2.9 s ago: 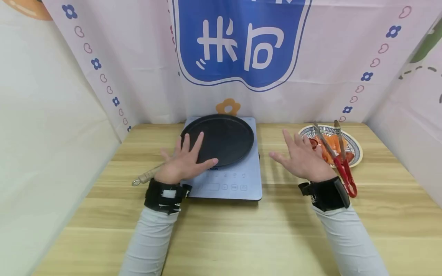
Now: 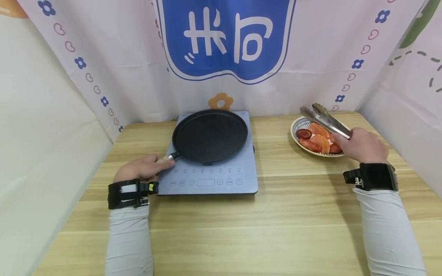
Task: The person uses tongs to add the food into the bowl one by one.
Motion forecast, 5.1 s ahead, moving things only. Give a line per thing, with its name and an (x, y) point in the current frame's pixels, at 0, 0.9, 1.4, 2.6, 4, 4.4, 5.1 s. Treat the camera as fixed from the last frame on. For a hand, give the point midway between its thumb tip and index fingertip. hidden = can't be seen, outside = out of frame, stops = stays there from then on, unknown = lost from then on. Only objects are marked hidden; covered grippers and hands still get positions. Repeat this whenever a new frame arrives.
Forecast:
metal tongs with red handles: (340, 130) (359, 140) (362, 141) (353, 142) (353, 143) (352, 143) (348, 142)
right hand: (335, 140) (349, 145) (355, 147) (346, 147) (350, 150) (346, 150) (346, 151)

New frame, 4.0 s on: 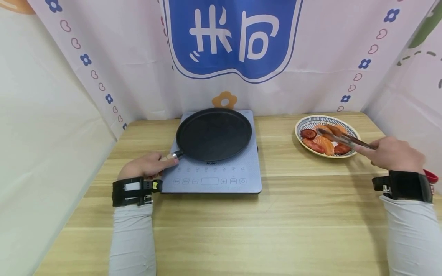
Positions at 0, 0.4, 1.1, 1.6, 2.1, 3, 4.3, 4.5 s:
metal tongs with red handles: (361, 145) (358, 144) (353, 143) (353, 143) (351, 141) (350, 136) (342, 135) (339, 135)
orange salmon slice: (323, 129) (323, 129) (323, 129) (321, 125) (320, 124) (318, 115) (308, 111) (304, 112)
right hand: (355, 151) (351, 151) (351, 152) (351, 153) (349, 151) (346, 146) (337, 145) (335, 143)

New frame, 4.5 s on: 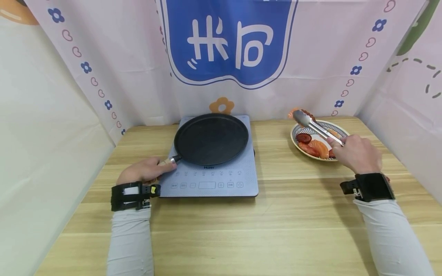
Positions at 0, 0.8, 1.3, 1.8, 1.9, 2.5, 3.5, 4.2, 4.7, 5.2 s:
metal tongs with red handles: (332, 138) (322, 137) (314, 137) (306, 137) (303, 137) (292, 137) (271, 147) (269, 150) (268, 150) (271, 147)
orange salmon slice: (298, 116) (286, 115) (277, 114) (268, 117) (266, 118) (255, 119) (233, 132) (231, 136) (230, 142) (230, 141)
right hand: (329, 146) (319, 147) (310, 145) (305, 148) (303, 148) (292, 148) (270, 156) (267, 158) (265, 159) (269, 156)

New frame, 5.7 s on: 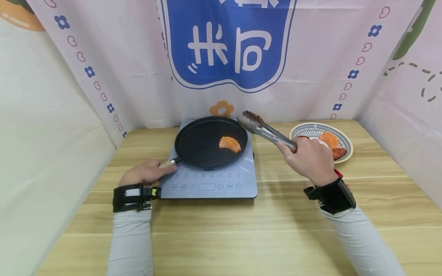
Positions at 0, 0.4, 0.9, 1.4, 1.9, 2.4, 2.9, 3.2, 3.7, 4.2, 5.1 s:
metal tongs with red handles: (282, 140) (288, 137) (300, 133) (304, 136) (317, 135) (323, 137) (328, 141) (330, 141) (333, 144) (333, 146) (332, 148)
right hand: (281, 151) (288, 148) (298, 146) (300, 147) (311, 147) (317, 149) (322, 151) (325, 151) (329, 152) stops

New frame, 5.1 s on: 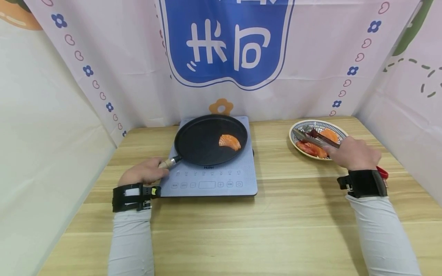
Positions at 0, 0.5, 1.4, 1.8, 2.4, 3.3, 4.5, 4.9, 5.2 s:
metal tongs with red handles: (331, 145) (332, 146) (331, 146) (331, 145) (332, 144) (332, 142) (329, 138) stops
dark red sausage slice: (307, 135) (308, 135) (308, 133) (308, 131) (310, 129) (310, 126) (304, 120) (302, 117) (300, 117)
right hand: (328, 152) (330, 154) (328, 154) (326, 154) (328, 154) (327, 152) (322, 148) (320, 146) (319, 146)

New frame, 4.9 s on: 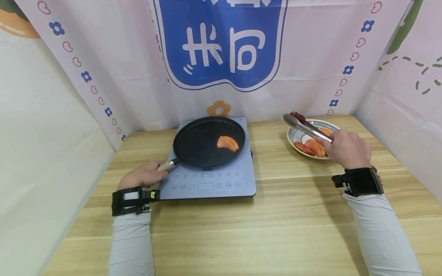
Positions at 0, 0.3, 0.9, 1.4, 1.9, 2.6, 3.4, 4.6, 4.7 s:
metal tongs with red handles: (323, 136) (322, 136) (319, 136) (315, 136) (309, 137) (296, 139) (283, 144) (264, 157) (263, 157)
dark red sausage slice: (298, 117) (296, 116) (292, 116) (287, 116) (280, 115) (266, 119) (251, 125) (228, 141) (228, 142)
right hand: (317, 146) (316, 145) (314, 145) (308, 144) (303, 145) (292, 150) (281, 153) (263, 164) (262, 165)

